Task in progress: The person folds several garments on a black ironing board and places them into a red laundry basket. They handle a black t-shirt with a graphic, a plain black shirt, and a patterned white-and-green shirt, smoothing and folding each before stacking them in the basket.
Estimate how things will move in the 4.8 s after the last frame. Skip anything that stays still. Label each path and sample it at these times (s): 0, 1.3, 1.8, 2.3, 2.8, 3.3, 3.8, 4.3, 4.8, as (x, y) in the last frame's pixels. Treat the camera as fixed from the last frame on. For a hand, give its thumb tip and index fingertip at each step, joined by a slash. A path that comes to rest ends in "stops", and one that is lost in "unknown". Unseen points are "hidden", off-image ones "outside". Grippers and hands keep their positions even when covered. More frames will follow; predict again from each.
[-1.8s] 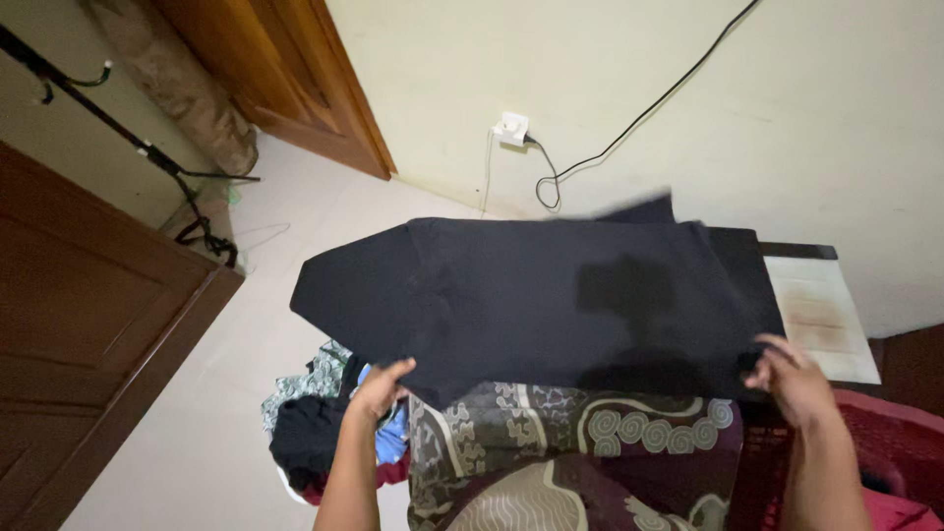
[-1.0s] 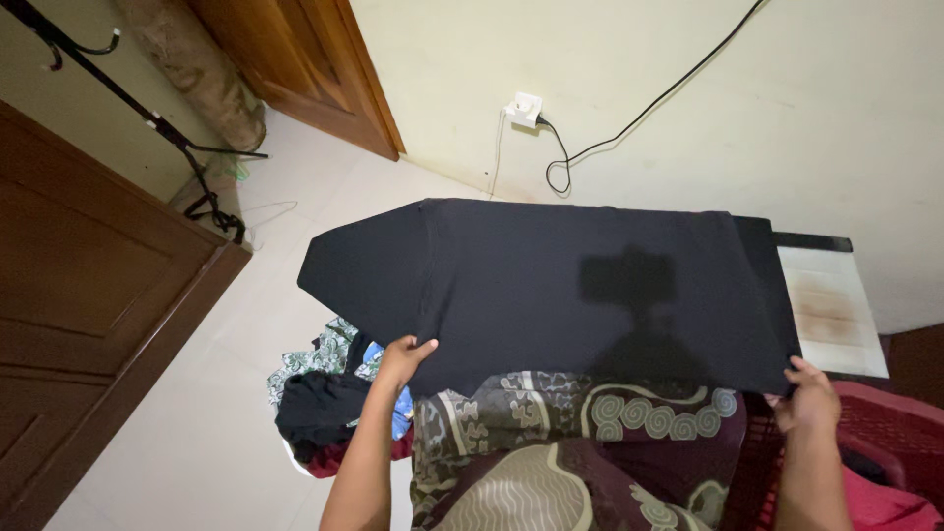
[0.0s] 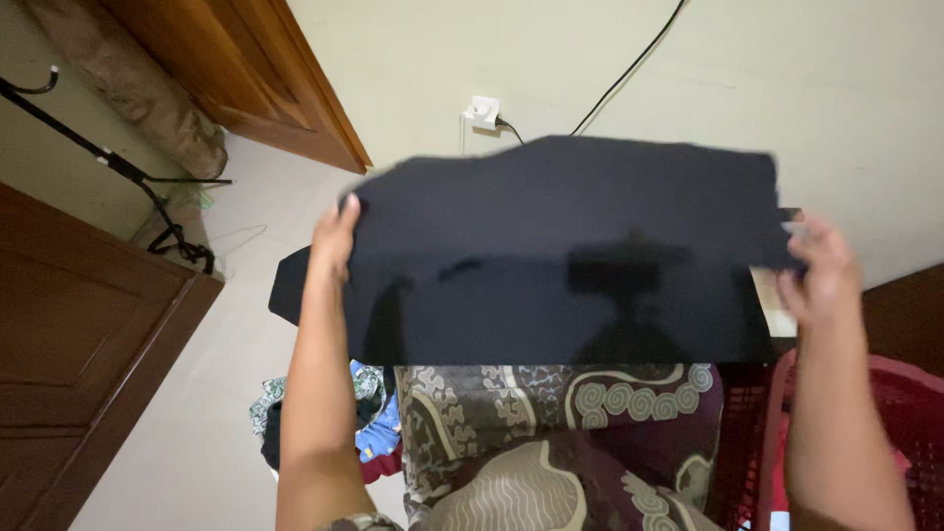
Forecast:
black Kuala Lumpur graphic t-shirt: (568, 236) (554, 291) (555, 298) (555, 291) (561, 286) (565, 290) stops
left hand: (351, 203)/(357, 208) (399, 236)/(386, 240) (407, 212)/(395, 218) (403, 205)/(380, 198) (475, 247)/(459, 226) (528, 296)/(523, 262) (403, 331)/(378, 319) (383, 322)/(380, 330) (378, 354)/(384, 367)
right hand: (797, 243)/(798, 226) (698, 241)/(729, 230) (685, 200)/(704, 211) (690, 193)/(719, 183) (618, 246)/(628, 227) (584, 303)/(591, 272) (731, 342)/(753, 334) (735, 339)/(748, 349) (742, 350)/(751, 345)

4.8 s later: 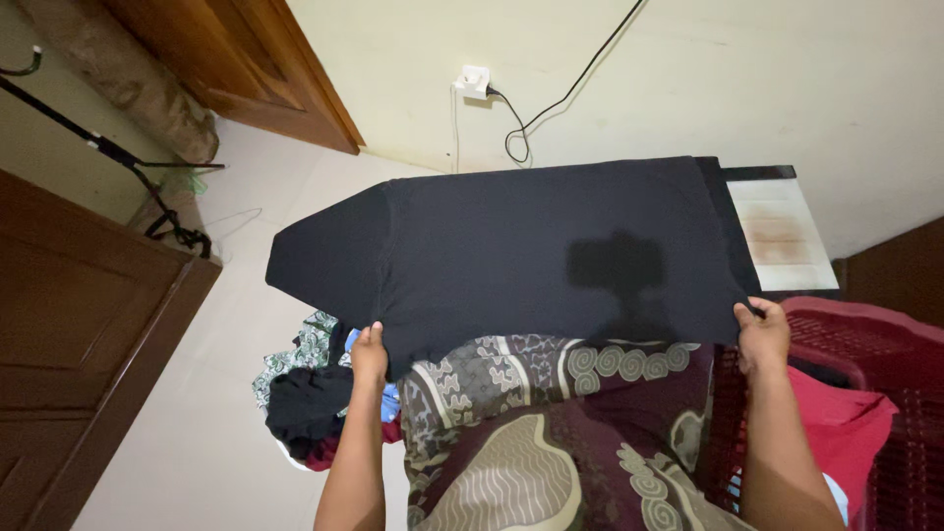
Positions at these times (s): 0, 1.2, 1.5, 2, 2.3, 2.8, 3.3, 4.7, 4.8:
black Kuala Lumpur graphic t-shirt: (558, 257) (551, 238) (549, 234) (553, 236) (556, 243) (552, 245) (561, 245) stops
left hand: (377, 321)/(385, 333) (380, 262)/(373, 252) (390, 289)/(384, 294) (386, 287)/(373, 294) (386, 307)/(372, 313) (408, 297)/(407, 291) (413, 289)/(411, 287) (415, 216)/(416, 215) (411, 210)/(412, 211)
right hand: (736, 302)/(746, 297) (681, 262)/(696, 237) (665, 298)/(669, 262) (719, 295)/(696, 266) (732, 319)/(707, 289) (525, 290)/(510, 281) (461, 232)/(460, 226) (477, 233)/(480, 222) (475, 233)/(482, 224)

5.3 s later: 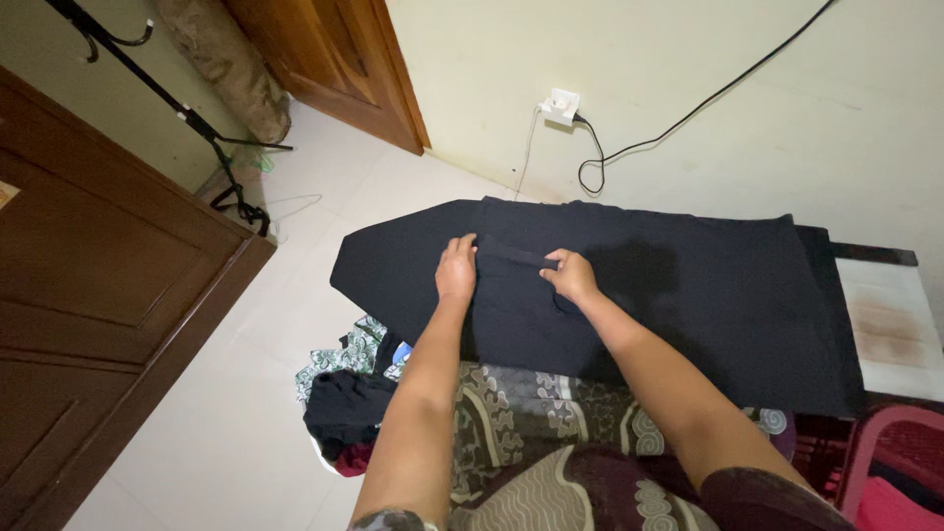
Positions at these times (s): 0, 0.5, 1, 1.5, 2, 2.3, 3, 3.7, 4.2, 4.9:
black Kuala Lumpur graphic t-shirt: (637, 298) (639, 295) (638, 290) (641, 298) (631, 294) (631, 292) (623, 298) (614, 301) (622, 302) (622, 320)
left hand: (475, 245)/(473, 234) (493, 309)/(473, 275) (447, 270)/(486, 283) (464, 282)/(464, 276) (454, 292)/(441, 277) (520, 281)/(514, 252) (554, 262)/(557, 235) (482, 188)/(474, 192) (462, 193)/(466, 185) (453, 271)/(446, 273)
right hand: (541, 273)/(549, 257) (545, 271)/(552, 258) (514, 310)/(500, 307) (532, 345)/(508, 324) (535, 360)/(516, 335) (640, 313)/(639, 279) (697, 254)/(699, 237) (744, 216)/(739, 215) (797, 232)/(789, 230) (717, 321)/(710, 315)

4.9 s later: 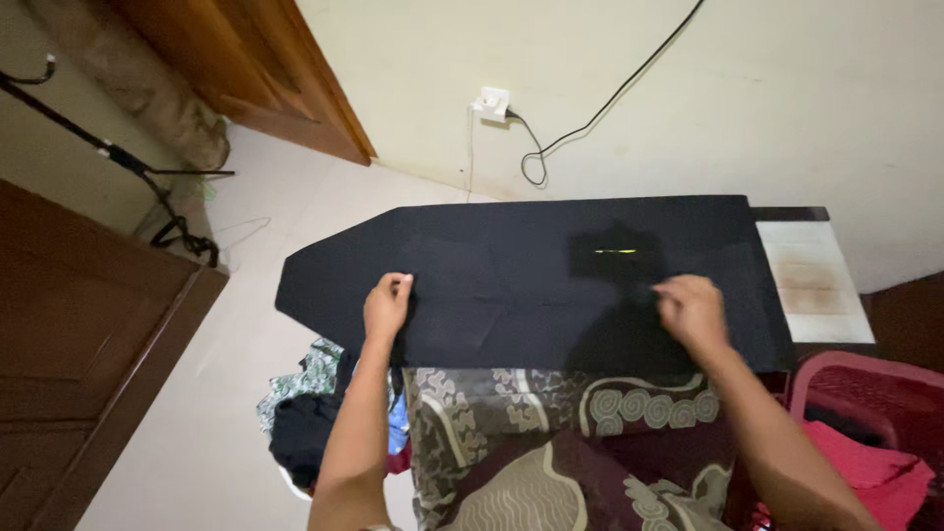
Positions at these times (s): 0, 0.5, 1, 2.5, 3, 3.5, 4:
black Kuala Lumpur graphic t-shirt: (578, 305) (586, 303) (585, 302) (577, 307) (572, 308) (523, 291) (484, 297)
left hand: (410, 278)/(404, 280) (423, 269)/(418, 266) (418, 290)/(413, 276) (585, 310)/(582, 273) (584, 333)/(582, 294) (532, 276)/(551, 262) (395, 274)/(420, 254)
right hand: (666, 294)/(659, 290) (502, 276)/(508, 262) (507, 284)/(503, 277) (705, 259)/(726, 237) (734, 288)/(766, 282) (577, 267)/(593, 250) (500, 339)/(492, 298)

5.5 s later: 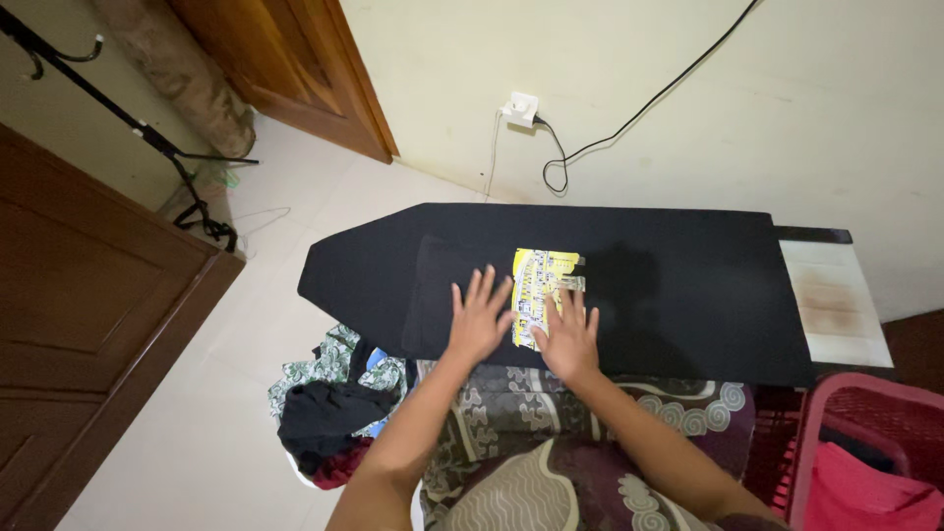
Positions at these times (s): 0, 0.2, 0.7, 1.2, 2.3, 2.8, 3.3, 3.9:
black Kuala Lumpur graphic t-shirt: (499, 298) (500, 302) (508, 293) (790, 255) (615, 287) (616, 289) (614, 292) (632, 297)
left hand: (506, 311)/(495, 277) (475, 321)/(458, 289) (462, 302)/(434, 274) (533, 295)/(535, 281) (570, 282)/(558, 249) (556, 273)/(529, 244) (534, 246)/(514, 236) (566, 323)/(572, 331)
right hand: (536, 328)/(556, 294) (560, 325)/(583, 291) (585, 280)/(576, 273) (687, 220)/(694, 199) (612, 279)/(616, 248) (661, 257)/(683, 229) (674, 346)/(702, 342) (634, 338)/(633, 339)

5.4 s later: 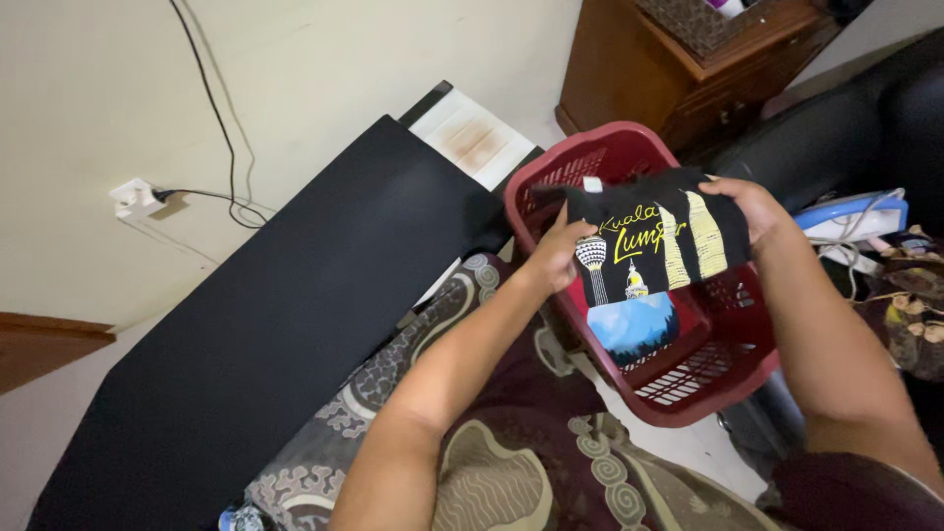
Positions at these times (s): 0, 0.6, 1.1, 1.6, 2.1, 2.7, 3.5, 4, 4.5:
black Kuala Lumpur graphic t-shirt: (649, 236) (621, 276) (611, 277) (574, 271) (574, 271) hidden hidden hidden hidden
plain black shirt: outside outside outside outside outside outside outside (114, 491) (151, 436)
left hand: (592, 230)/(591, 199) (615, 314)/(601, 293) (602, 286)/(597, 279) (426, 263)/(430, 251) (238, 408)/(229, 396) outside outside outside outside
right hand: (705, 188)/(684, 186) (668, 258)/(666, 256) (663, 310)/(673, 304) (566, 248)/(565, 224) (333, 348)/(314, 331) (277, 438)/(253, 427) (240, 477)/(220, 473) (201, 424)/(185, 418) (310, 301)/(320, 311)

